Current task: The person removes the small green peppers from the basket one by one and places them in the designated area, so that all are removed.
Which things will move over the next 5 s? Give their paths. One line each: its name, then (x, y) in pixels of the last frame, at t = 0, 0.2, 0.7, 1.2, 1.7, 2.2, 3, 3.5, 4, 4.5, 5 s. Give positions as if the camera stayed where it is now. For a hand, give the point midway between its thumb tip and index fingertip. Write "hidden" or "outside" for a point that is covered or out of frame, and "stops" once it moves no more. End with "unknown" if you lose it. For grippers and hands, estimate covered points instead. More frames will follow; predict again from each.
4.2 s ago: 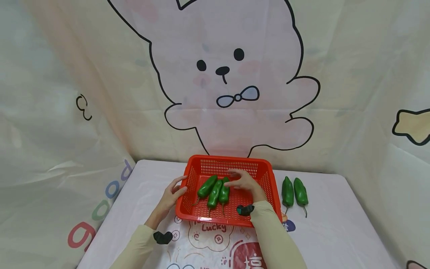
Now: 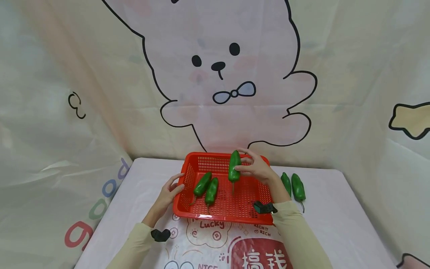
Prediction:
green pepper: (234, 167) (235, 167) (240, 169) (257, 171) (275, 176) (289, 180) (307, 184) (312, 185) (314, 187) (311, 189) (308, 189)
right hand: (239, 159) (240, 160) (245, 161) (262, 164) (282, 168) (296, 174) (315, 178) (320, 181) (321, 183) (316, 186) (313, 185)

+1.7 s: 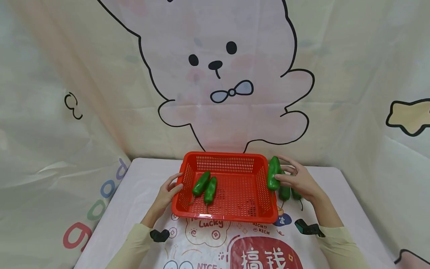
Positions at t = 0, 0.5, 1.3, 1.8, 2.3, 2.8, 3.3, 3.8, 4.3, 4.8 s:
green pepper: (273, 174) (287, 178) (305, 182) (310, 183) (312, 185) (309, 187) stops
right hand: (280, 166) (294, 172) (313, 176) (318, 179) (319, 181) (314, 184) (312, 183) (317, 181) (318, 179) (306, 173)

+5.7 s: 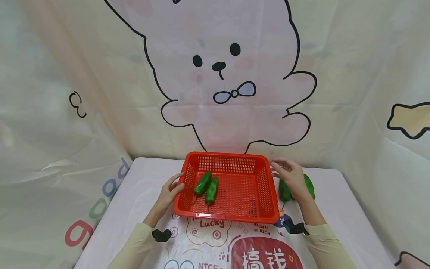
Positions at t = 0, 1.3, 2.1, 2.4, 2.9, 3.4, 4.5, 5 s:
right hand: (276, 164) (250, 155) (234, 158) (228, 163) (219, 174) (216, 180) (214, 184) (214, 184)

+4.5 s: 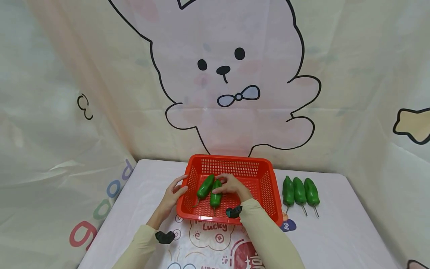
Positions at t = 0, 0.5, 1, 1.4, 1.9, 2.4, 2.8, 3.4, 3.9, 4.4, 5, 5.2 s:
green pepper: (216, 194) (217, 194) (218, 194) (219, 194) (217, 184) (217, 180) (217, 179) (221, 178) (227, 178) (238, 172) (250, 170) (255, 171)
right hand: (217, 186) (217, 187) (218, 188) (218, 187) (220, 176) (221, 171) (221, 169) (224, 168) (230, 168) (241, 163) (255, 161) (260, 162)

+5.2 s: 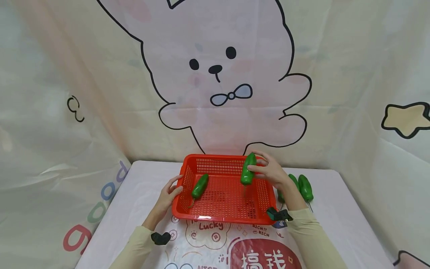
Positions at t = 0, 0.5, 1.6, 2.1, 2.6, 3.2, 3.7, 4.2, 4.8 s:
green pepper: (249, 169) (258, 171) (285, 177) (297, 182) (307, 184) (315, 187) stops
right hand: (253, 160) (264, 162) (293, 168) (305, 175) (314, 177) (322, 181) (324, 182) stops

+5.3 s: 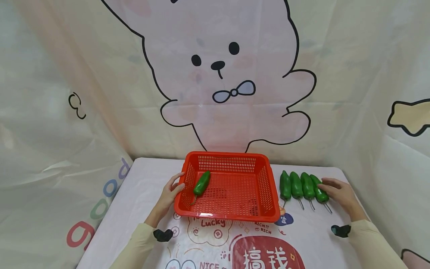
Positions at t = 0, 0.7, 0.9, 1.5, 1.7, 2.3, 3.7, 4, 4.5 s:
right hand: (326, 183) (329, 178) (327, 176) (313, 173) (309, 173) (286, 164) (239, 152) (229, 156) (219, 161)

